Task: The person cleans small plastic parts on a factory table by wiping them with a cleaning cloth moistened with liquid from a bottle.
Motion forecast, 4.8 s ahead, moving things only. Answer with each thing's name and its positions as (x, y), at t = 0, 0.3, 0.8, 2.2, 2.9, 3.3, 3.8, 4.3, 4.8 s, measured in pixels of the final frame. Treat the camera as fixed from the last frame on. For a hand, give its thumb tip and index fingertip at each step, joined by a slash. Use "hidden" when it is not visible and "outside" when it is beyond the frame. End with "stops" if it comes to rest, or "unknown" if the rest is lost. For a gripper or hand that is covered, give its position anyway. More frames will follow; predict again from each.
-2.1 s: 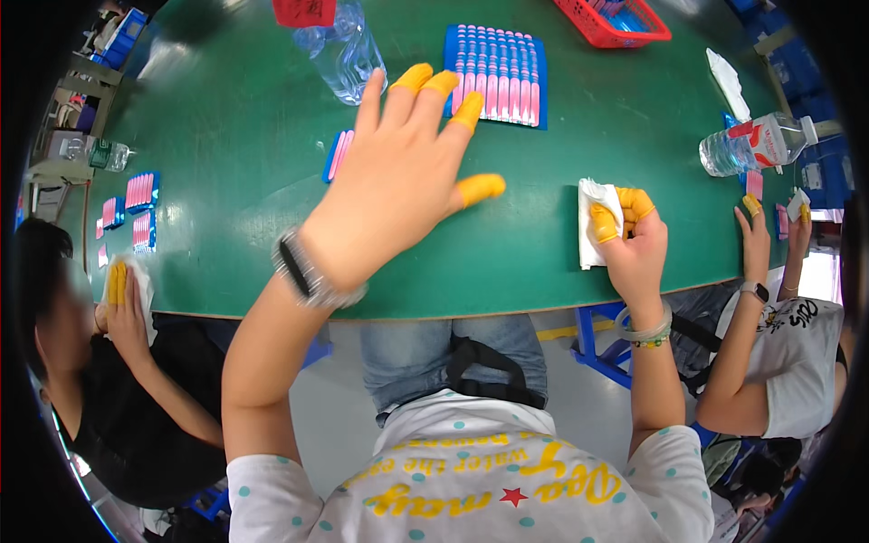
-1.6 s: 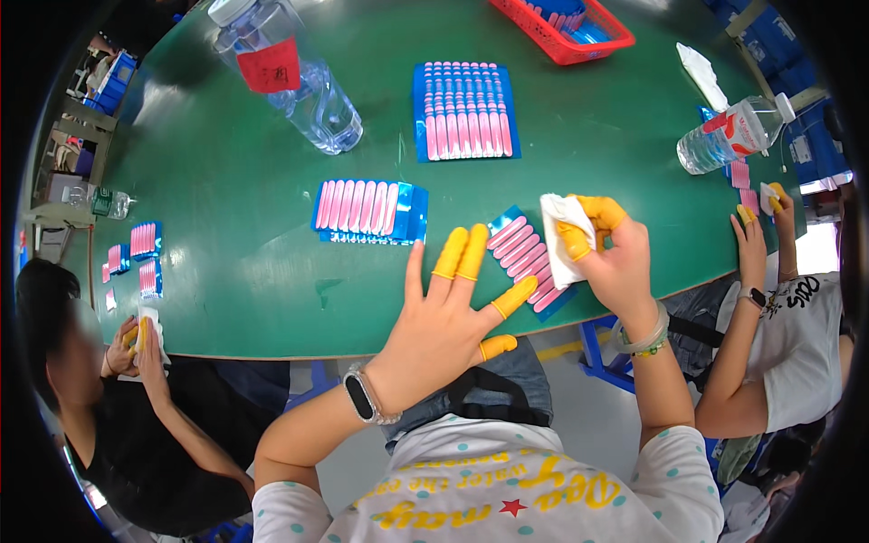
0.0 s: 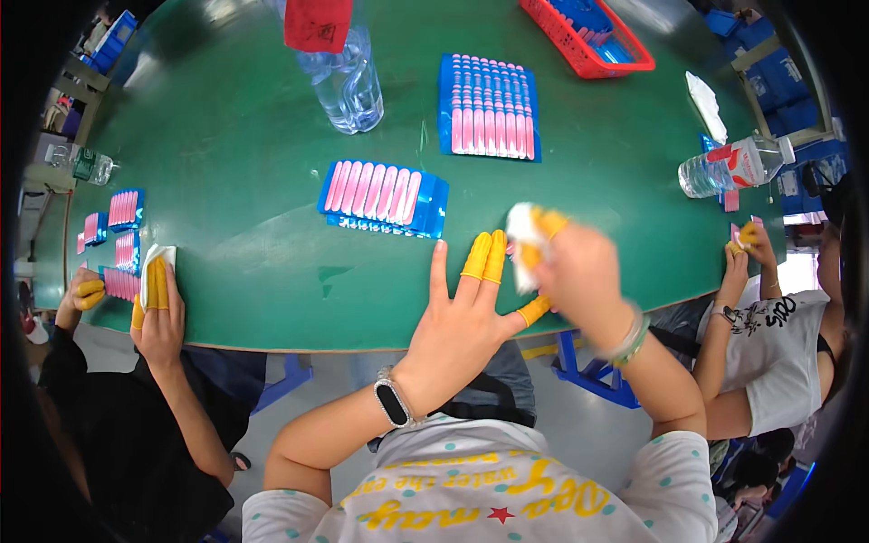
white cleaning cloth: (523, 244) (523, 252) (540, 223) (597, 272) (588, 248) (585, 248) (492, 264) (527, 227) (533, 243)
blue film with pink plastic parts: (516, 258) (533, 257) (543, 266) (553, 262) (368, 187) stops
blue film with pink plastic parts: (493, 133) (493, 133) (493, 133) (493, 133) (493, 133) (532, 240) (512, 263) (528, 270) (529, 269)
left hand: (507, 316)/(549, 296) (506, 317)/(545, 299) (506, 319)/(545, 298) (516, 337)/(534, 275) (489, 251)/(483, 182) (522, 327)/(523, 262) (499, 342)/(527, 312) (496, 330)/(530, 307) (493, 326)/(534, 306)
right hand: (536, 256)/(543, 235) (532, 255)/(537, 223) (546, 246)/(562, 232) (590, 280)/(606, 254) (594, 236)/(596, 221) (591, 237)/(593, 219) (509, 280)/(517, 263) (528, 256)/(536, 233) (534, 263)/(541, 237)

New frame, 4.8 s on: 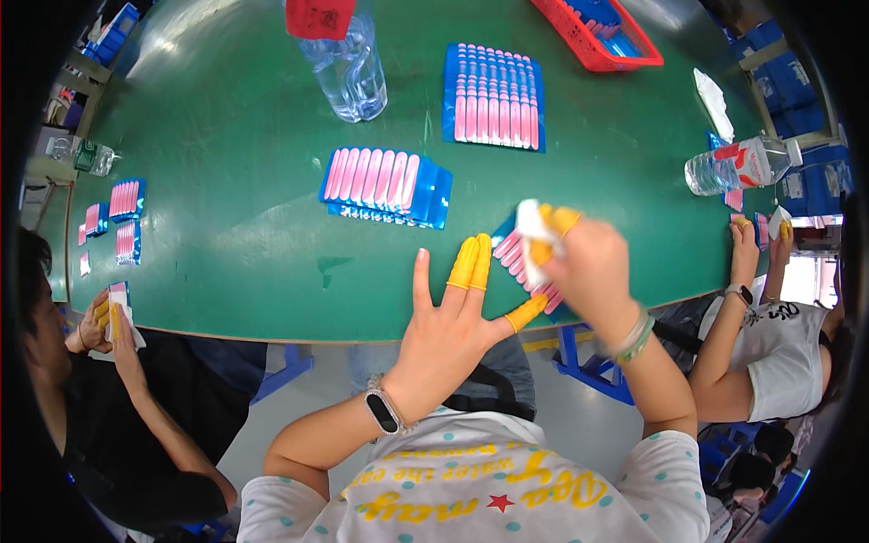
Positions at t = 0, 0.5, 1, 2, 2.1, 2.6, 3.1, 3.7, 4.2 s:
white cleaning cloth: (532, 238) (537, 241) (557, 234) (585, 255) (580, 247) (586, 248) (568, 228) (536, 227) (534, 243)
blue film with pink plastic parts: (528, 263) (527, 264) (531, 264) (405, 180) (371, 174) stops
blue film with pink plastic parts: (497, 121) (497, 121) (497, 121) (497, 121) (497, 121) (496, 123) (553, 247) (541, 249) (543, 244)
left hand: (491, 321)/(533, 300) (492, 322)/(532, 303) (488, 321)/(522, 283) (460, 308)/(424, 216) (408, 270)/(357, 188) (525, 224)/(506, 149) (527, 339)/(560, 288) (522, 331)/(545, 298) (518, 319)/(544, 296)
right hand: (534, 257)/(541, 232) (538, 263)/(547, 237) (555, 250)/(569, 232) (587, 257)/(600, 238) (583, 249)/(594, 231) (588, 245)/(595, 226) (574, 232)/(580, 200) (545, 234)/(552, 204) (549, 245)/(554, 211)

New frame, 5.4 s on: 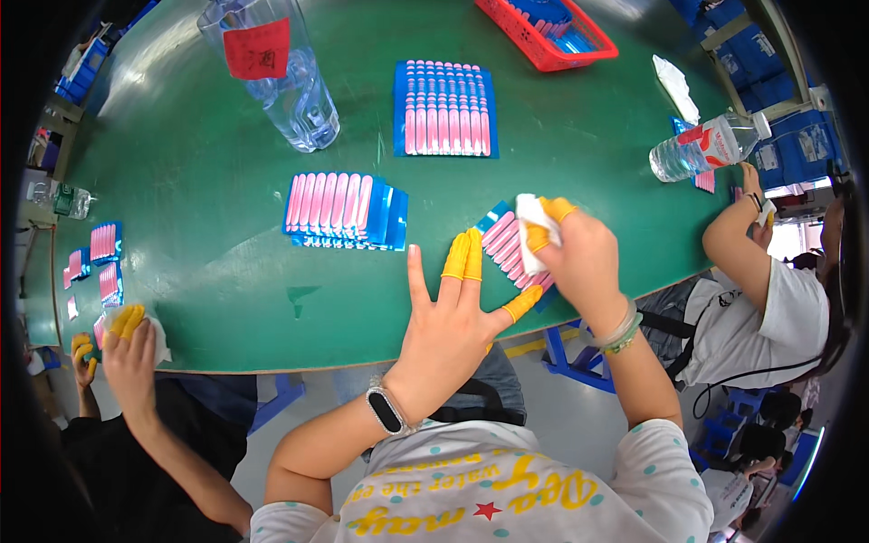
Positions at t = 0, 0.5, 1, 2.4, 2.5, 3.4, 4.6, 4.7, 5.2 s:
white cleaning cloth: (534, 229) (561, 248) (575, 259) (529, 244) (519, 230) (520, 225) (523, 285) (557, 258) (578, 267)
blue film with pink plastic parts: (516, 250) (519, 253) (511, 275) (331, 201) stops
blue film with pink plastic parts: (448, 133) (448, 133) (448, 133) (509, 268) (510, 270) (511, 267) (505, 256) (512, 264) (517, 262)
left hand: (486, 329)/(525, 289) (482, 331)/(507, 268) (493, 359)/(499, 294) (491, 348)/(515, 299) (485, 341)/(515, 304) (477, 331)/(515, 304) (478, 339)/(491, 283) (479, 337)/(492, 280) (500, 340)/(501, 281)
right hand: (530, 245)/(541, 222) (552, 268)/(565, 247) (571, 260)/(582, 240) (535, 243)/(536, 213) (520, 240)/(527, 212) (514, 240)/(527, 224) (526, 287)/(535, 259) (549, 269)/(560, 241) (577, 266)/(589, 248)

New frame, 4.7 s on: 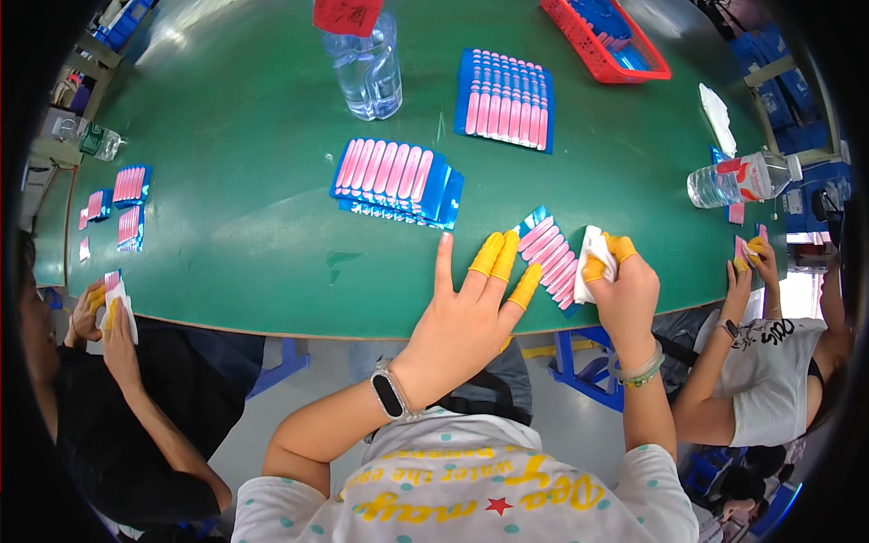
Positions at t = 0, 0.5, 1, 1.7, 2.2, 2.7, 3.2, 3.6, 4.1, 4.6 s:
white cleaning cloth: (592, 261) (610, 274) (565, 252) (551, 138) (512, 91) (494, 116) (497, 123) (516, 123) (541, 122) (582, 99)
tall clear bottle with red paper label: (360, 45) (360, 45) (360, 45) (374, 19) (359, 48) (336, 54) (334, 56) (354, 69) (406, 61) (329, 38)
blue film with pink plastic parts: (551, 259) (557, 258) (389, 170) (404, 173) stops
left hand: (507, 328)/(530, 272) (528, 333)/(538, 275) (412, 249)/(384, 188) (414, 59)/(349, 0) (347, 70)/(346, 8) (322, 63)/(343, 14) (327, 63)/(346, 22) (339, 69)/(379, 38) (387, 84)/(391, 20) (372, 45)/(306, 12)
right hand: (583, 271)/(597, 245) (609, 272)/(623, 257) (565, 247)/(572, 231) (558, 134)/(548, 104) (525, 93)/(515, 67) (495, 115)/(490, 88) (501, 117)/(490, 93) (519, 120)/(506, 96) (545, 120)/(520, 93) (583, 107)/(554, 85)

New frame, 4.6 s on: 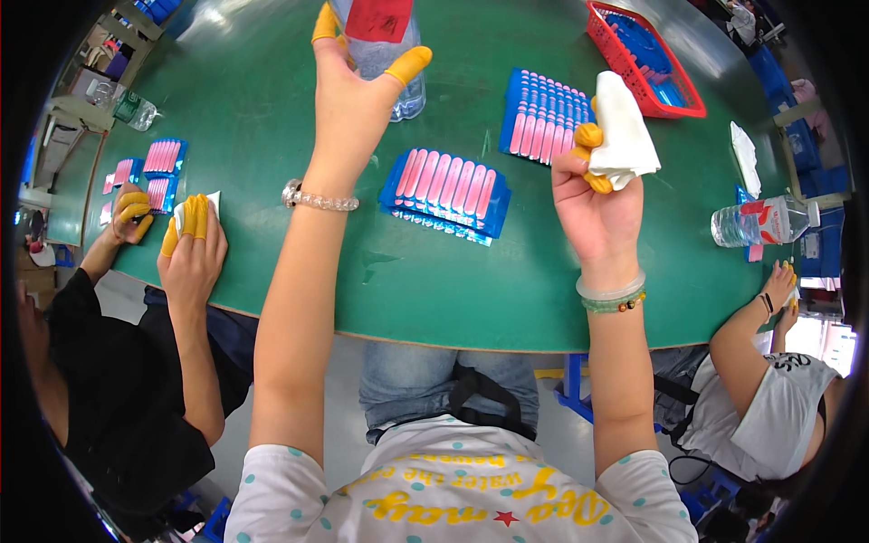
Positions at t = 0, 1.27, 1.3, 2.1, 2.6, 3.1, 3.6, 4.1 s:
white cleaning cloth: (622, 130) (576, 244) (575, 244) (542, 265) (556, 256) (596, 244) (596, 254) (621, 287)
tall clear bottle with red paper label: (383, 41) (402, 47) stops
blue film with pink plastic parts: (546, 140) (568, 279) (566, 278) (554, 265) (554, 271) (572, 277) stops
left hand: (427, 53)/(360, 11) (534, 365)/(567, 316) (534, 363)/(567, 316) (523, 347)/(567, 319) (524, 347)/(568, 320) (525, 342)/(574, 318) (520, 344)/(555, 292) (516, 350)/(561, 294)
right hand: (622, 138)/(597, 114) (583, 248)/(583, 216) (581, 249)/(582, 218) (554, 269)/(560, 241) (569, 265)/(574, 240) (585, 262)/(592, 236) (593, 279)/(605, 260) (607, 307)/(622, 281)

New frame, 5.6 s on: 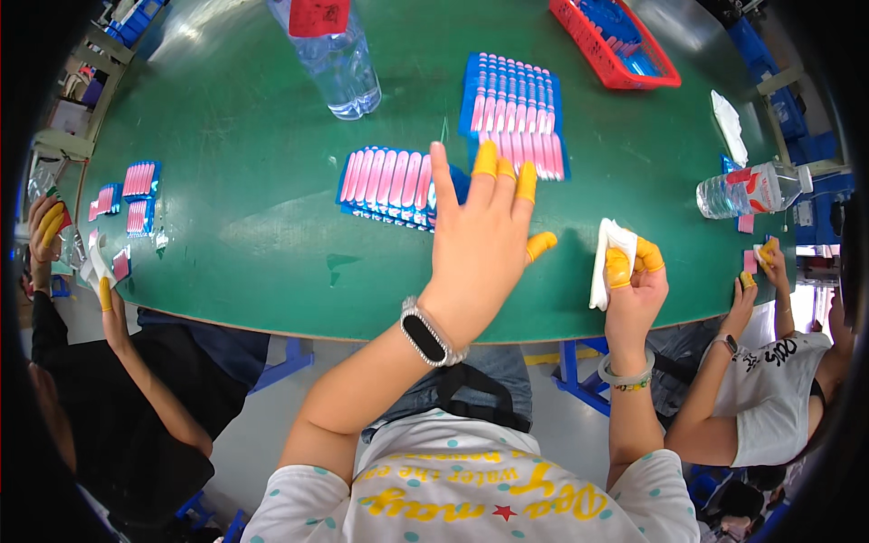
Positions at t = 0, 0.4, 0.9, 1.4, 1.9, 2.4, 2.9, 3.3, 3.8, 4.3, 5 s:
white cleaning cloth: (610, 259) (575, 244) (552, 235) (523, 253) (531, 247) (543, 261) (590, 240) (577, 281) (580, 301) (597, 273) (629, 255)
blue film with pink plastic parts: (520, 155) (554, 271) (552, 265) (535, 255) (540, 252) (544, 255) (558, 262) (553, 255) (559, 254) (417, 171) (400, 174)
blue film with pink plastic parts: (512, 115) (512, 115) (512, 115) (512, 115) (512, 115) (512, 115) (512, 115) (512, 115) (512, 115) (512, 115) (534, 176)
left hand: (543, 242)/(525, 177) (522, 360)/(560, 314) (511, 331)/(552, 307) (506, 330)/(545, 310) (509, 324)/(547, 308) (514, 325)/(543, 312) (511, 325)/(551, 291) (505, 325)/(547, 280) (507, 321)/(558, 292) (456, 291)/(432, 213) (546, 259)/(531, 195)
right hand: (611, 251)/(619, 234) (576, 246)/(581, 214) (553, 243)/(562, 212) (542, 254)/(546, 228) (552, 251)/(562, 227) (558, 268)/(563, 243) (593, 249)/(601, 222) (585, 288)/(598, 259) (581, 306)/(596, 291) (595, 271)/(610, 253) (629, 247)/(637, 231)

